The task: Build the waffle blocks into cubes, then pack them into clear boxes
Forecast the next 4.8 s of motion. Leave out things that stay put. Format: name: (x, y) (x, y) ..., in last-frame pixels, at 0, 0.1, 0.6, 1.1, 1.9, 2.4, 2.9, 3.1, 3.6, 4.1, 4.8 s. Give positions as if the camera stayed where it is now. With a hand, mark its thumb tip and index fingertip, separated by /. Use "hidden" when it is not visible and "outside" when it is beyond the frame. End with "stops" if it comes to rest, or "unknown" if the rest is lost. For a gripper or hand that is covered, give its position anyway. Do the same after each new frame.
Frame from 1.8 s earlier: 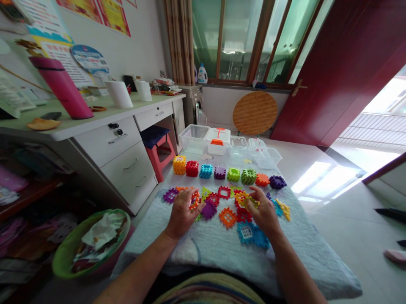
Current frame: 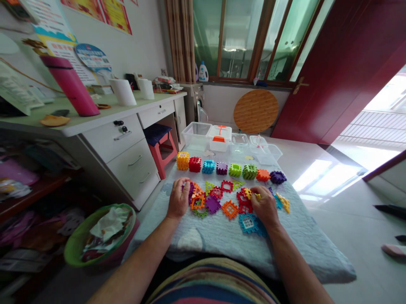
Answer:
orange waffle square frame: (230, 209) (230, 209) hidden hidden hidden (229, 202) (227, 208) (227, 208) (225, 208) (229, 207) (248, 195)
orange waffle square: (198, 202) (198, 202) (198, 202) (205, 194) (229, 208) (237, 205) (240, 198) (244, 197) (246, 193) stops
right hand: (253, 193)/(249, 193) (250, 194)/(247, 192) (200, 210)/(204, 201) (207, 200)/(205, 190) (227, 215)/(231, 204) (230, 208)/(228, 198) (238, 202)/(238, 192) (240, 200)/(242, 192) (230, 206)/(225, 204) (226, 215)/(231, 208) (248, 200)/(250, 186)

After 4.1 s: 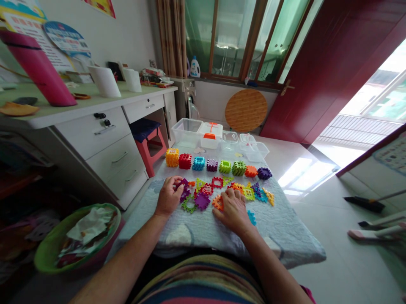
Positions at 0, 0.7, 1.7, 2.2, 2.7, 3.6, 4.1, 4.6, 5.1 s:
orange waffle square frame: (218, 203) (236, 191) (252, 175) (251, 169) stops
orange waffle square: (234, 187) (234, 189) (251, 177) (250, 172) (251, 171) hidden hidden hidden hidden
yellow waffle square: (238, 189) (238, 189) (238, 189) (238, 189) (238, 189) (250, 179) (254, 186) (224, 189) (216, 191)
left hand: (182, 185)/(182, 180) (182, 185)/(182, 180) (182, 185)/(182, 179) (182, 185)/(181, 180) (182, 186)/(181, 180) (182, 186)/(181, 180) (182, 185)/(181, 180) (172, 180)/(176, 179) (202, 195)/(203, 183)
right hand: (215, 210)/(220, 203) (236, 195)/(238, 182) (251, 185)/(251, 170) (254, 175)/(249, 165) (256, 173)/(252, 160) (248, 185)/(247, 176) (252, 190)/(253, 179) (224, 195)/(222, 182) (244, 184)/(242, 177)

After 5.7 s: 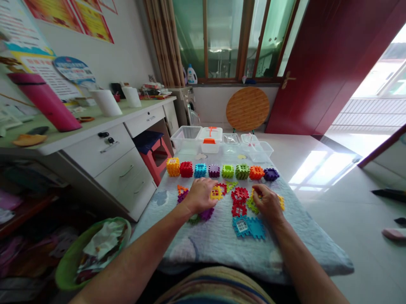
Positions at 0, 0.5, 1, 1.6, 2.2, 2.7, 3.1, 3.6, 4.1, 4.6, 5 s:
yellow waffle square: (216, 193) (170, 161) stops
purple waffle window square: (183, 197) (183, 197) (183, 197) (183, 197) (182, 197) (200, 200) (215, 206) stops
orange waffle triangle: (194, 198) (194, 198) (194, 198) (194, 198) (194, 198) (194, 198) (194, 198) (189, 195) (192, 188) stops
left hand: (216, 200)/(218, 185) (165, 167)/(172, 156) (167, 165)/(175, 158) (172, 165)/(179, 153) (184, 204)/(190, 190) (201, 196)/(206, 187) (186, 194)/(189, 189) (188, 207)/(188, 195) (193, 209)/(193, 206) (191, 212)/(196, 195) (209, 209)/(222, 201)

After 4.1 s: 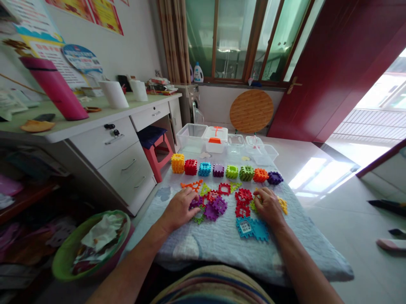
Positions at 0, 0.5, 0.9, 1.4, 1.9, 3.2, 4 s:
purple waffle window square: (219, 205) (219, 205) (219, 205) (223, 205) (223, 205) (226, 180) (220, 166)
purple waffle square: (196, 203) (195, 200) hidden hidden hidden (225, 178) (220, 169)
left hand: (197, 207)/(197, 203) (195, 210)/(200, 193) (213, 208)/(226, 201) (216, 212)/(226, 206) (216, 210)/(225, 207) (225, 188)/(231, 177) (217, 172)/(220, 165)

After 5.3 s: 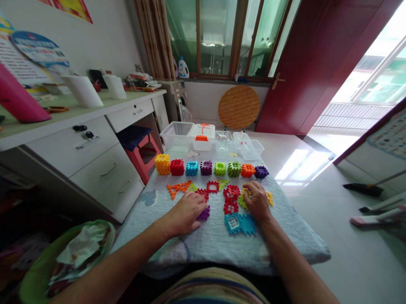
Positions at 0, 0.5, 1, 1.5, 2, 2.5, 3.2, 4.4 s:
solid purple waffle square: (204, 214) (212, 200) (216, 203) (216, 203) (216, 203) (216, 202) (207, 162) (206, 161)
left hand: (200, 224)/(207, 214) (211, 200)/(216, 198) (196, 183)/(198, 180) (192, 193)/(190, 189) (213, 215)/(219, 203) (214, 209)/(218, 199) (204, 168)/(206, 159) (214, 188)/(218, 184)
right hand: (246, 191)/(242, 189) (266, 184)/(263, 180) (264, 185)/(260, 182) (251, 190)/(249, 189) stops

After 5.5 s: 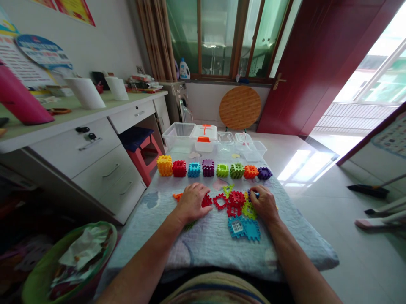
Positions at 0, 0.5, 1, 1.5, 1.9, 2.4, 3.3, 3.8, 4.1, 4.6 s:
red waffle window square: (207, 200) (206, 202) (206, 204) (208, 205) (208, 205) (208, 206) (209, 208) (209, 209) (209, 209) (212, 207)
left hand: (213, 208)/(212, 195) (210, 195)/(214, 194) (205, 188)/(211, 188) (193, 189)/(199, 182) (206, 198)/(209, 190) (207, 215)/(215, 198) (222, 203)/(221, 201) (216, 200)/(219, 189) (218, 200)/(220, 189) (216, 211)/(210, 200)

